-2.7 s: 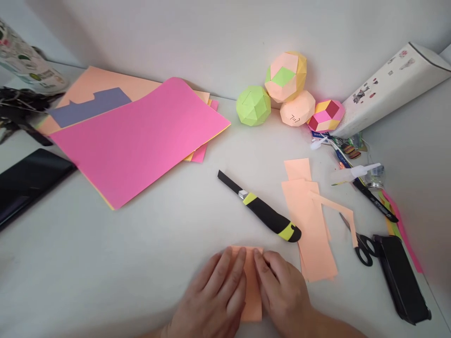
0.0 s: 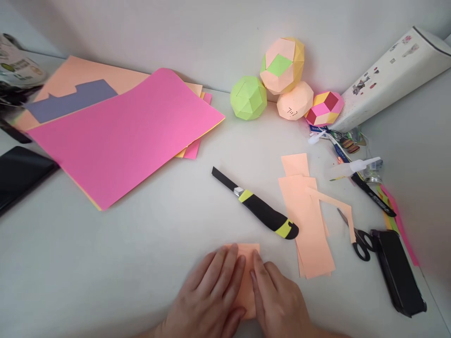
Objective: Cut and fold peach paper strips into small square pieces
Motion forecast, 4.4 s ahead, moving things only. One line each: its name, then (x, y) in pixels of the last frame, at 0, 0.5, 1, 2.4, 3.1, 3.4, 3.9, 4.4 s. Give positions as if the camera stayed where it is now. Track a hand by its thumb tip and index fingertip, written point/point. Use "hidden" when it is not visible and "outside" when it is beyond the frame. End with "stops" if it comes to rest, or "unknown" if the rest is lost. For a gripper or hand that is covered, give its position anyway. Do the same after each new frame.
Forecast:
left hand: (245, 302)/(245, 262) (245, 302)/(245, 262) (244, 300)/(245, 261) (230, 278)/(231, 268) (238, 306)/(243, 260) (236, 300)/(247, 266) (236, 285)/(239, 268) (239, 303)/(243, 258)
right hand: (261, 274)/(252, 253) (265, 279)/(250, 251) (262, 280)/(251, 254) (270, 276)/(254, 254) (261, 267)/(250, 258) (258, 266)/(253, 265) (256, 257)/(251, 268) (248, 269)/(247, 266)

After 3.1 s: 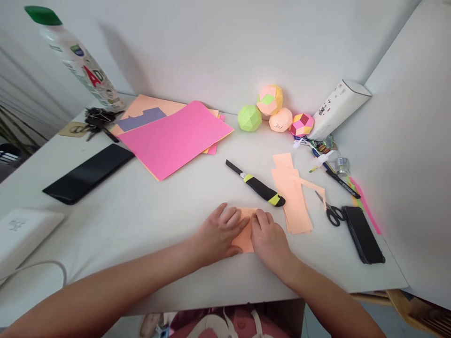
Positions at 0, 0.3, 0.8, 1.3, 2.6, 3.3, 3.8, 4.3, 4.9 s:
left hand: (244, 250)/(247, 220) (242, 242)/(249, 223) (242, 234)/(244, 226) (245, 244)/(247, 218) (245, 251)/(246, 217) (243, 253)/(244, 213) (243, 254)/(245, 209) (242, 246)/(243, 202) (237, 223)/(238, 212)
right hand: (259, 225)/(251, 221) (257, 223)/(254, 225) (255, 217)/(252, 226) (250, 224)/(249, 225) (249, 245)/(255, 215) (260, 246)/(264, 216) (256, 218)/(256, 210) (257, 215)/(256, 216) (255, 217)/(255, 217)

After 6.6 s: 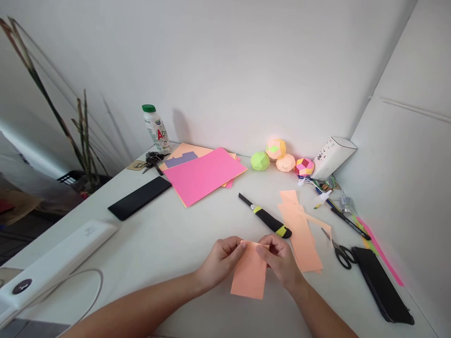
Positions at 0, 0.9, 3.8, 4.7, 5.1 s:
small peach paper rectangle: (250, 270) (250, 271) (234, 259) (235, 294) (228, 257)
black-handled scissors: (340, 252) (340, 252) (340, 252) (341, 260) (261, 253)

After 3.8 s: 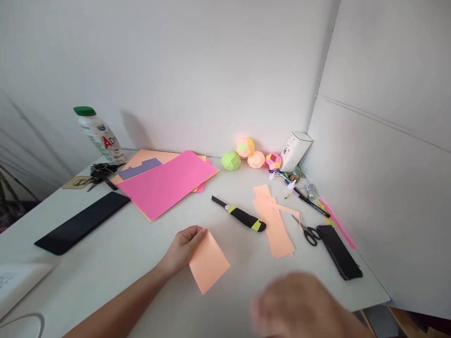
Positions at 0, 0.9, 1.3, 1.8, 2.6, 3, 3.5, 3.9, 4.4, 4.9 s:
small peach paper rectangle: (209, 262) (206, 297) (197, 262) (194, 253) stops
black-handled scissors: (308, 232) (303, 238) (230, 250) (225, 269) (224, 267) stops
left hand: (209, 227)/(204, 242) (207, 248)/(201, 266) (192, 223)/(191, 239) (190, 217)/(189, 232) (190, 217)/(188, 234) (190, 217)/(188, 234) (189, 217)/(187, 233) (192, 219)/(190, 235) stops

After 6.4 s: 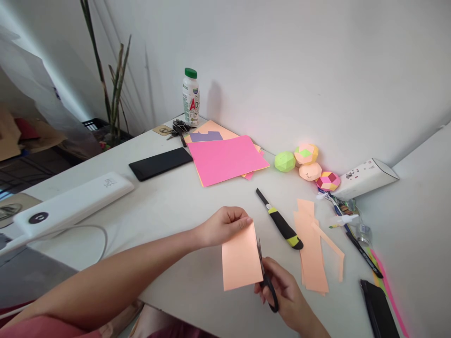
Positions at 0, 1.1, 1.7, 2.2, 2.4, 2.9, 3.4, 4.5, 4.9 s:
left hand: (256, 218)/(245, 232) (257, 224)/(246, 237) (256, 223)/(246, 237) (256, 224)/(247, 236) (256, 226)/(247, 238) stops

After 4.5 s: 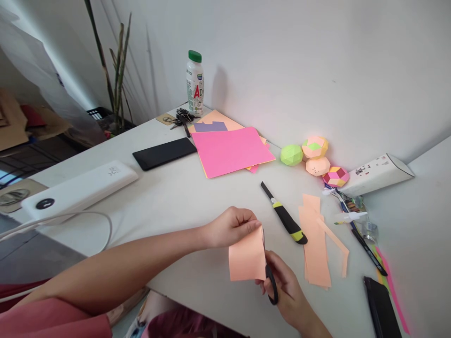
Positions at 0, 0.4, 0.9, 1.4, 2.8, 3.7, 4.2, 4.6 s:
small peach paper rectangle: (247, 254) (247, 254) (246, 253) (247, 258) (247, 263) (264, 254) (262, 249) (256, 239)
black-handled scissors: (268, 268) (268, 266) (267, 265) (268, 267) (268, 264) (294, 259) (304, 264) (304, 264)
left hand: (263, 223)/(252, 235) (262, 222)/(250, 234) (262, 223)/(250, 234) (263, 228)/(249, 239) (266, 231)/(252, 243) (264, 221)/(255, 231) (262, 220)/(256, 221) (258, 209)/(248, 214)
right hand: (263, 275)/(253, 253) (263, 273)/(253, 253) (263, 273)/(253, 253) (262, 271)/(253, 253) (264, 268)/(253, 253) (300, 262)/(291, 269) (264, 233)/(259, 238) (294, 229)/(287, 236)

